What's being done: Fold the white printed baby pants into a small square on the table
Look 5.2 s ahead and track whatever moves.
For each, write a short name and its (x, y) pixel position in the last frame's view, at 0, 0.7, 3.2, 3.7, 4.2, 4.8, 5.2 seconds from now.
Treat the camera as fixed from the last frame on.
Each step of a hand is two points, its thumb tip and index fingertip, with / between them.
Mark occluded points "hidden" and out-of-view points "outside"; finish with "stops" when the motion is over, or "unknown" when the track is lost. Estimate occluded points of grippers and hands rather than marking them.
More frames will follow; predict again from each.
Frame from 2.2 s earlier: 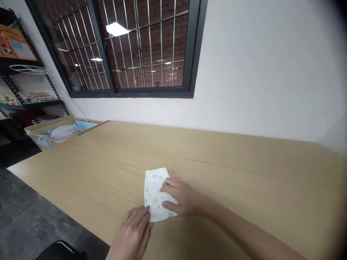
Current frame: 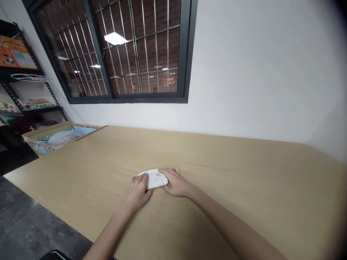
white printed baby pants: (155, 179) (156, 188) hidden hidden (156, 222) (162, 201) (163, 196)
left hand: (149, 188)/(150, 177) (151, 196)/(147, 187) unknown
right hand: (165, 185)/(157, 172) (161, 169)/(161, 163) unknown

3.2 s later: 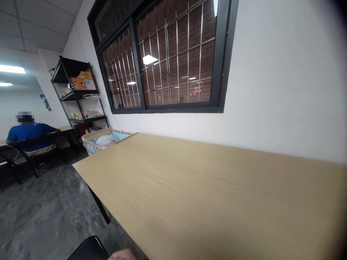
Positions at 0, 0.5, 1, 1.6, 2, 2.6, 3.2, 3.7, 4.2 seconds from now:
white printed baby pants: hidden hidden (205, 244) (197, 222) (196, 217) (197, 219) (196, 220) (196, 220) (199, 220)

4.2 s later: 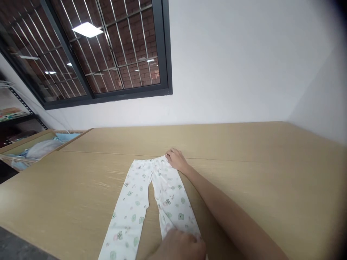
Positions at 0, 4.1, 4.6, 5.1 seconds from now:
white printed baby pants: (153, 200) (145, 223) (154, 222) (149, 218)
right hand: (167, 155)/(166, 156) (148, 240)/(150, 231) outside (174, 248)/(168, 253)

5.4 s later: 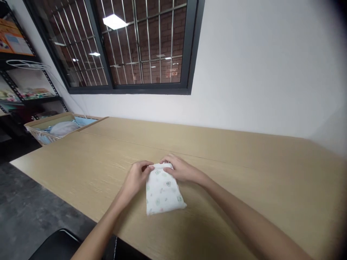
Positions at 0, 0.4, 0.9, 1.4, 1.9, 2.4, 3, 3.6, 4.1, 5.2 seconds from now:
white printed baby pants: (163, 191) (165, 189) (161, 183) (162, 189) (162, 185) (160, 174) (158, 170) (159, 172) (160, 171) (164, 175)
left hand: (152, 167)/(154, 167) (158, 181)/(160, 173) (171, 226)/(167, 207) (164, 220)/(166, 203) (152, 201)/(156, 198) (152, 173)/(151, 168) (162, 175)/(161, 162) (164, 181)/(152, 161) (160, 180)/(157, 167) (167, 193)/(171, 189)
right hand: (166, 168)/(160, 165) (161, 165)/(158, 162) (152, 199)/(143, 187) (156, 179)/(150, 166) (172, 210)/(165, 188) (170, 167)/(170, 170) (162, 167)/(159, 157) (162, 175)/(161, 161) (165, 179)/(161, 164) (165, 167)/(159, 160)

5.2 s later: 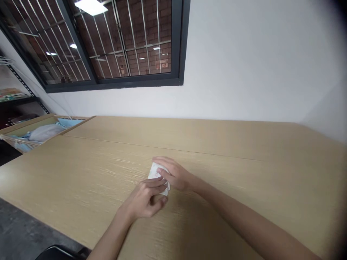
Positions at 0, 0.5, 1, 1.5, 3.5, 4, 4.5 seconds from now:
white printed baby pants: (159, 178) (157, 179) (159, 177) (160, 177) outside outside outside
left hand: (164, 199)/(168, 193) (167, 205)/(172, 192) (164, 200)/(170, 186) (148, 175)/(146, 181) unknown
right hand: (159, 169)/(152, 162) (160, 177)/(151, 169) (165, 166)/(160, 157) (168, 161)/(164, 158) outside/(46, 258) outside (173, 197)/(175, 187)

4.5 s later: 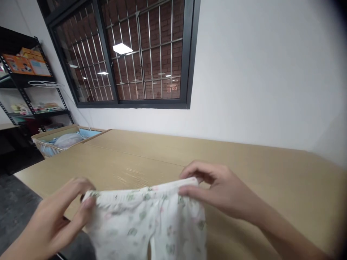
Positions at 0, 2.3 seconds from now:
white printed baby pants: (149, 225) (166, 202)
right hand: (179, 187)/(180, 184) (184, 162)/(182, 162)

